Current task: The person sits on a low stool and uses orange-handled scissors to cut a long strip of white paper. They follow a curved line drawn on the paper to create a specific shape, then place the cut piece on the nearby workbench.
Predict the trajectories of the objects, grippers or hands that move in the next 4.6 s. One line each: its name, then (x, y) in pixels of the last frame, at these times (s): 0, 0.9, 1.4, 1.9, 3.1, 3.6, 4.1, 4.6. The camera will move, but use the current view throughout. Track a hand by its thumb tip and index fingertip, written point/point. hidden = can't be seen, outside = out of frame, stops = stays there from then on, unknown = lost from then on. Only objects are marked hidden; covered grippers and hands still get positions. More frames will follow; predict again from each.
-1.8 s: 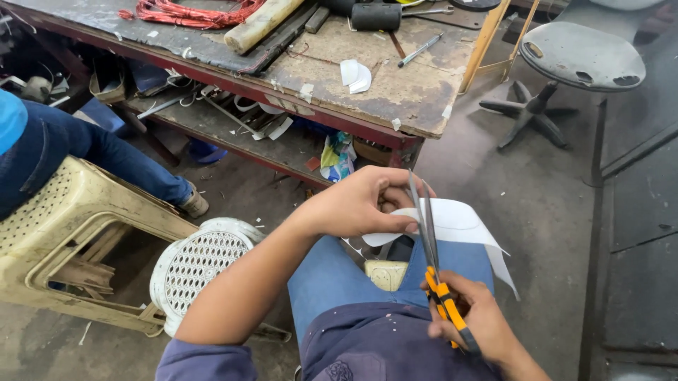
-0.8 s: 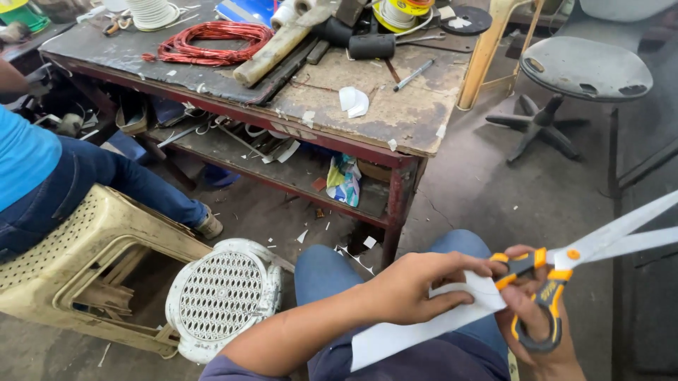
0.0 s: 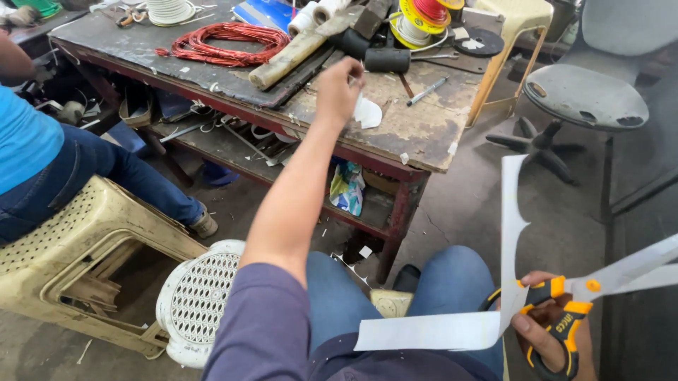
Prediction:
orange-handled scissors: (589, 286) (481, 252) (570, 183) (495, 348) (490, 284) (485, 285) (480, 289) (476, 294)
long white paper strip: (500, 312) (504, 285) (485, 227) (475, 219) (481, 244) (469, 244) (469, 236) (469, 234)
curved white paper cutout: (353, 80) (352, 110) stops
left hand: (363, 82)/(364, 76) (477, 290)/(465, 284) (474, 235)/(465, 224) (471, 231)/(461, 211) (488, 259)/(483, 249) (482, 258)/(479, 249) (472, 255)/(468, 244) (468, 254)/(468, 254)
right hand: (519, 314)/(525, 282) (520, 273)/(493, 231) (536, 242)/(582, 180) outside/(475, 365) (478, 347)/(462, 309) (468, 340)/(460, 315) (461, 341)/(461, 319) (459, 348)/(458, 321)

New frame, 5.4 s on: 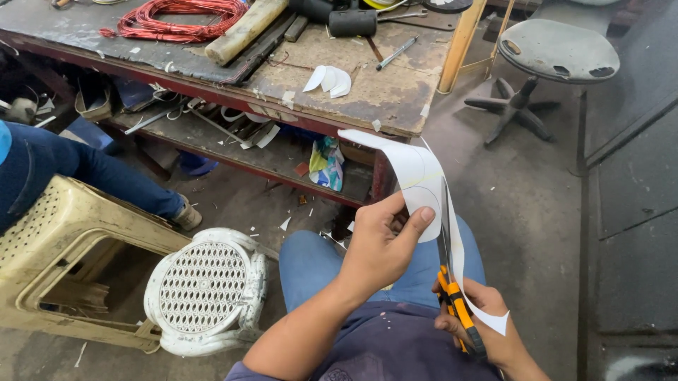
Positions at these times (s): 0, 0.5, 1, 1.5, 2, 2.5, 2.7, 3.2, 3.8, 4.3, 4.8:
long white paper strip: (424, 178) (429, 178) (423, 170) (435, 131) (436, 133) (468, 144) (457, 138) (463, 143) (489, 164) (473, 184) (478, 202)
curved white paper cutout: hidden hidden hidden hidden hidden (427, 231) (429, 233) (423, 234) (418, 228) (413, 228) (419, 239)
left hand: (431, 210)/(431, 221) (433, 209)/(435, 218) (426, 216)/(385, 178) (437, 238)/(437, 190) (436, 240)/(434, 181) (429, 234)/(436, 169) (434, 239)/(436, 180) (428, 237)/(434, 174) (418, 231)/(428, 197) (414, 234)/(418, 212) (420, 243)/(428, 225)

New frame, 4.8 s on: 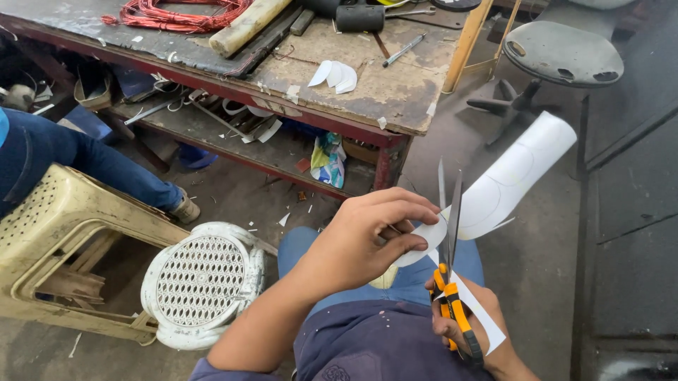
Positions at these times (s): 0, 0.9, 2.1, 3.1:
orange-handled scissors: (446, 264) (442, 266) (438, 276) (575, 246)
long white paper strip: (487, 201) (505, 250) (413, 110) (533, 238)
curved white paper cutout: (426, 237) (412, 229) (373, 191) (320, 32)
left hand: (427, 242)/(435, 223) (412, 216)/(426, 220) (386, 155)/(383, 141) (317, 33)/(321, 26)
right hand: (430, 321)/(425, 292) (425, 324)/(426, 297) (442, 327)/(439, 280) (507, 250)/(521, 231)

